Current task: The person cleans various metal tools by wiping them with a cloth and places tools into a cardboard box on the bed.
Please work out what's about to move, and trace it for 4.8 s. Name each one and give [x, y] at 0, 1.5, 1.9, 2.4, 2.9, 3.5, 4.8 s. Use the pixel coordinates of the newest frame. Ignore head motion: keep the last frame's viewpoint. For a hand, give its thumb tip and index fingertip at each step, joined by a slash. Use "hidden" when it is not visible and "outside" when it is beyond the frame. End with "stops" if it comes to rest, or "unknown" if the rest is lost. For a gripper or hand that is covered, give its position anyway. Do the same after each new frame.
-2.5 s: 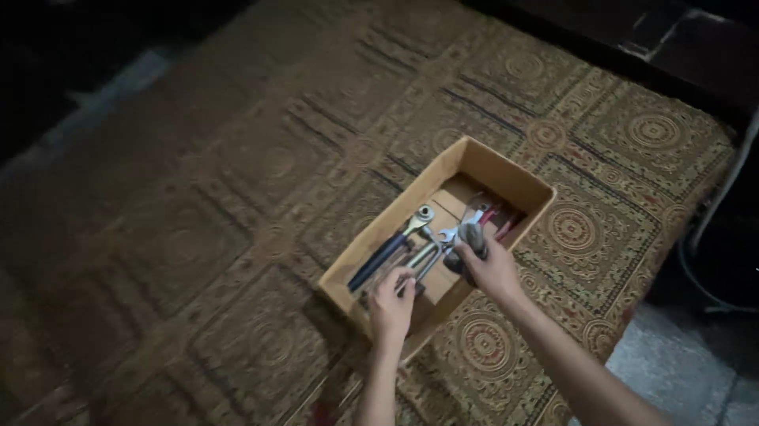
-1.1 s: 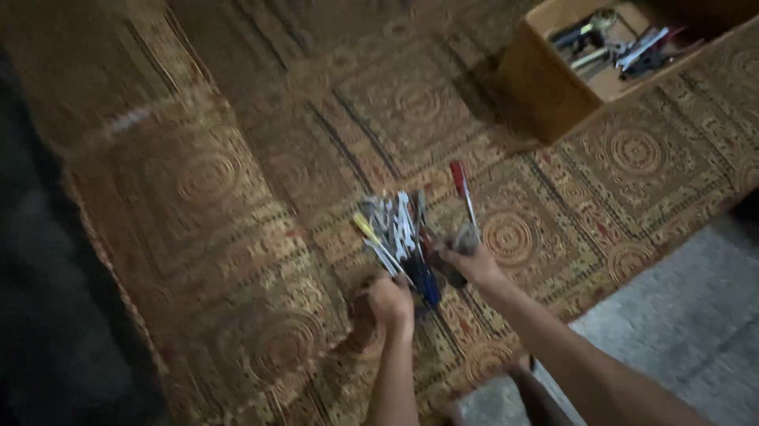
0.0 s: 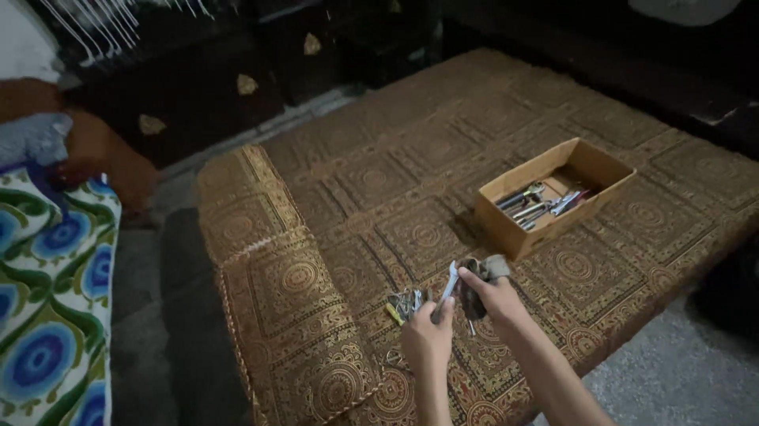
grey cleaning cloth: [482, 282] [697, 260] [713, 264] [706, 277] [664, 278] [664, 284] [739, 298]
silver open-ended wrench: [447, 291] [720, 299] [753, 296] [621, 279] [633, 290] [667, 296] [683, 293]
left hand: [449, 304]/[439, 322] [748, 297]/[704, 311] outside/[718, 312] [621, 283]/[601, 309] [641, 288]/[614, 304] [679, 301]/[644, 318] [692, 305]/[655, 319]
right hand: [466, 270]/[467, 279] [725, 257]/[699, 239] [723, 250]/[691, 252] [757, 245]/[699, 246] [685, 258]/[659, 241] [670, 258]/[647, 260] outside/[740, 260]

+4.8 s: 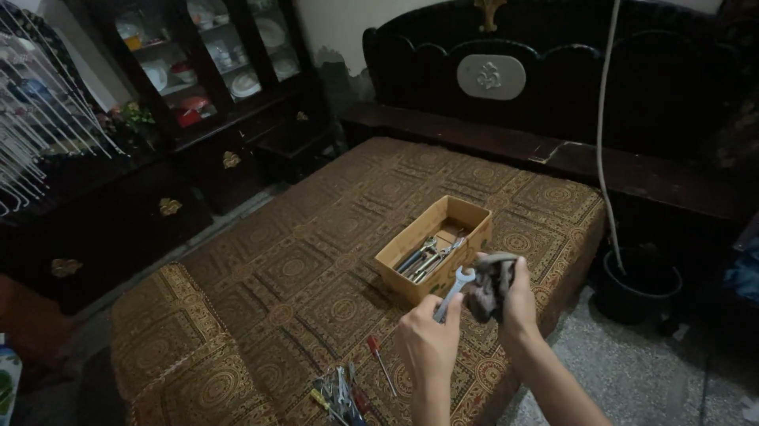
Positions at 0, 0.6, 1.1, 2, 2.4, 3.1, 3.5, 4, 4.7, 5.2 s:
grey cleaning cloth: [490, 285] [467, 294] [515, 300] [489, 291] [496, 300] [462, 267] [457, 268] [499, 275] [469, 271] [480, 277]
silver open-ended wrench: [452, 292] [450, 286] [509, 299] [474, 283] [478, 282] [443, 293] [452, 290] [465, 282] [453, 291] [467, 288]
left hand: [455, 299]/[444, 316] [448, 291]/[451, 304] [509, 308]/[505, 322] [472, 289]/[477, 302] [474, 292]/[477, 298] [443, 296]/[449, 295] [455, 292]/[461, 312] [462, 294]/[472, 306] [460, 286]/[464, 310] [468, 289]/[466, 294]
right hand: [521, 259]/[484, 259] [466, 267]/[458, 267] [517, 275]/[516, 288] [506, 263]/[479, 260] [488, 261]/[475, 258] [468, 273]/[468, 242] [469, 263]/[460, 260] [511, 257]/[494, 264] [476, 265]/[479, 252] [481, 261]/[474, 266]

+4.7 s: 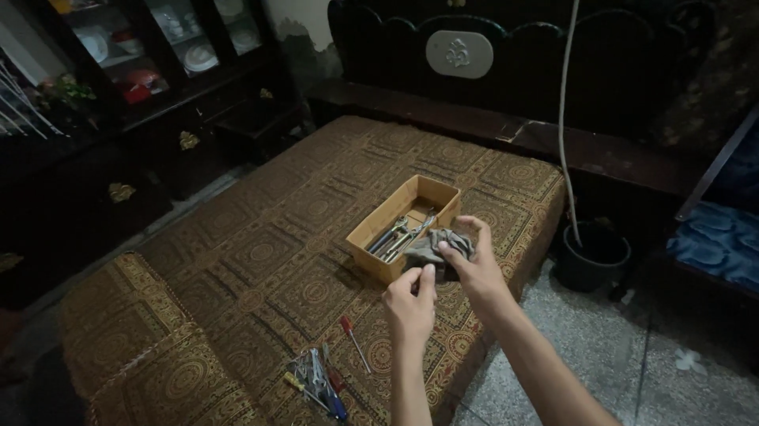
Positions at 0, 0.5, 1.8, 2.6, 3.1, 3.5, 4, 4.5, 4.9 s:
grey cleaning cloth: [439, 252] [449, 259] [442, 241] [481, 240] [452, 260] [444, 259] [441, 257] [427, 269] [422, 295]
silver open-ended wrench: [423, 272] [437, 269] [443, 259] [426, 260] [427, 274] [424, 281] [415, 278] [408, 288] [403, 285]
left hand: [430, 268]/[434, 291] [438, 270]/[436, 275] [443, 266]/[444, 279] [428, 280]/[435, 269] [424, 285]/[426, 278] [427, 297]/[426, 283] [412, 291]/[414, 279] [409, 295]/[412, 285] [404, 300]/[407, 293]
right hand: [446, 246]/[449, 233] [451, 243]/[444, 248] [452, 237]/[447, 228] [506, 220]/[480, 226] [447, 259]/[447, 238] [448, 262]/[438, 239] [440, 252]/[432, 234] [428, 271]/[421, 253] [416, 295]/[410, 269]

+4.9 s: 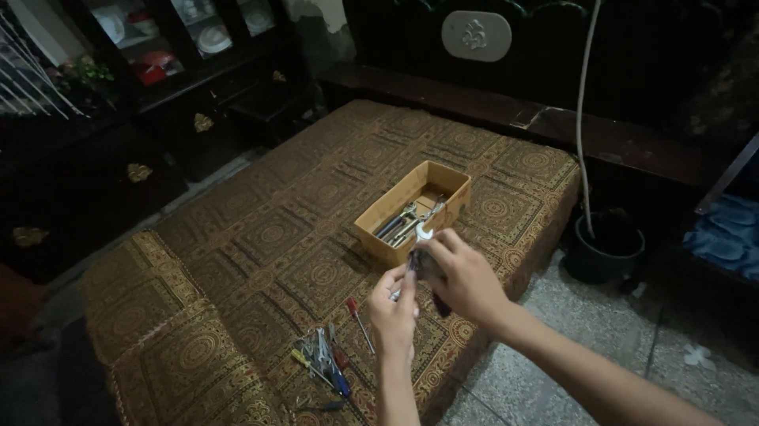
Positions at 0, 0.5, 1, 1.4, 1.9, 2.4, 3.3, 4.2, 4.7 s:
grey cleaning cloth: [429, 270] [440, 254] [453, 229] [459, 241] [451, 241] [448, 244] [409, 285] [413, 274] [441, 242]
silver open-ended wrench: [412, 260] [409, 271] [420, 254] [428, 256] [426, 256] [421, 260] [389, 287] [399, 283] [417, 277]
left hand: [412, 275]/[415, 269] [412, 272]/[416, 271] [404, 270]/[413, 263] [413, 272]/[423, 269] [408, 272]/[421, 267] [400, 275]/[413, 271] [385, 287]/[395, 286] [405, 284]/[405, 273] [417, 287]/[422, 287]
right hand: [424, 271]/[419, 244] [432, 251]/[425, 231] [452, 231]/[448, 212] [451, 239]/[459, 214] [448, 243]/[443, 227] [443, 251]/[443, 226] [408, 298]/[399, 273] [413, 282]/[401, 248] [431, 245]/[429, 241]

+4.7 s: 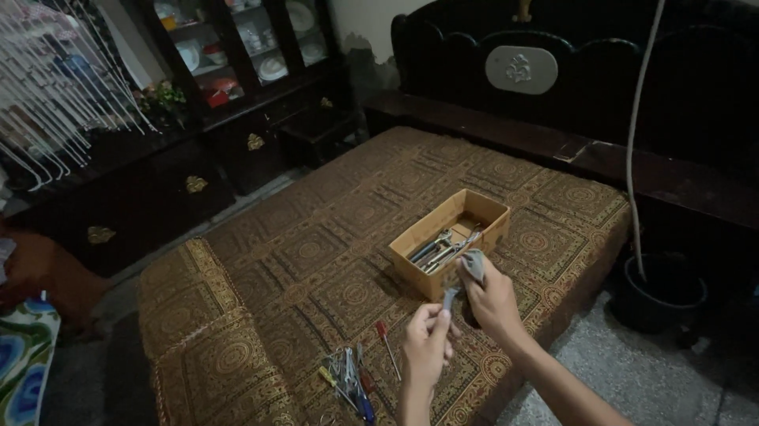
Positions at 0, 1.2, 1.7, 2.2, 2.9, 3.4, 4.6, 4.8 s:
grey cleaning cloth: [473, 269] [445, 295] [464, 270] [440, 284] [430, 294] [407, 301] [402, 311] [412, 305]
silver open-ended wrench: [447, 303] [430, 312] [454, 293] [419, 300] [400, 314] [380, 304] [378, 311] [383, 308]
left hand: [446, 312]/[452, 314] [439, 308]/[439, 305] [451, 309]/[452, 303] [419, 312]/[419, 307] [400, 327]/[394, 310] [374, 310]/[376, 325] [368, 317]/[371, 332] [374, 317]/[377, 336]
right hand: [463, 271]/[461, 267] [454, 279]/[444, 253] [464, 251]/[450, 259] [438, 271]/[433, 276] [431, 275]/[425, 278] [423, 275]/[413, 262] [402, 282]/[402, 291] [424, 271]/[409, 285]

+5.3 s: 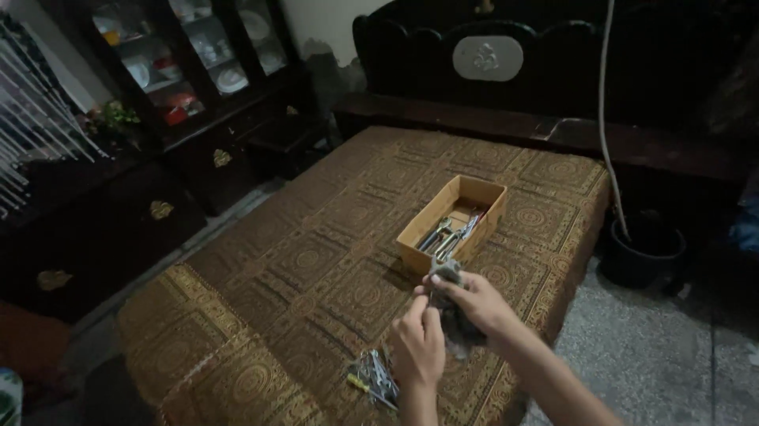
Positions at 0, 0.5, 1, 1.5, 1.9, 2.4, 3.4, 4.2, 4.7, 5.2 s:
grey cleaning cloth: [451, 302] [444, 314] [436, 326] [474, 297] [535, 277] [577, 260] [509, 171] [498, 184] [502, 196] [494, 196]
silver open-ended wrench: [427, 290] [422, 283] [402, 312] [432, 293] [488, 268] [546, 246] [484, 171] [467, 212] [473, 226] [468, 212]
left hand: [427, 304]/[435, 307] [415, 285]/[413, 283] [377, 296]/[382, 292] [392, 299]/[396, 289] [446, 289]/[448, 282] [515, 261]/[515, 258] [467, 188]/[468, 190] [459, 226]/[459, 226] [469, 237]/[469, 238] [455, 227]/[455, 226]
right hand: [436, 276]/[425, 283] [433, 308]/[424, 298] [433, 334]/[424, 322] [477, 288]/[470, 277] [538, 259]/[528, 243] [565, 238]/[560, 245] [502, 158]/[502, 169] [495, 172]/[498, 175] [499, 186]/[502, 190] [492, 180]/[490, 186]

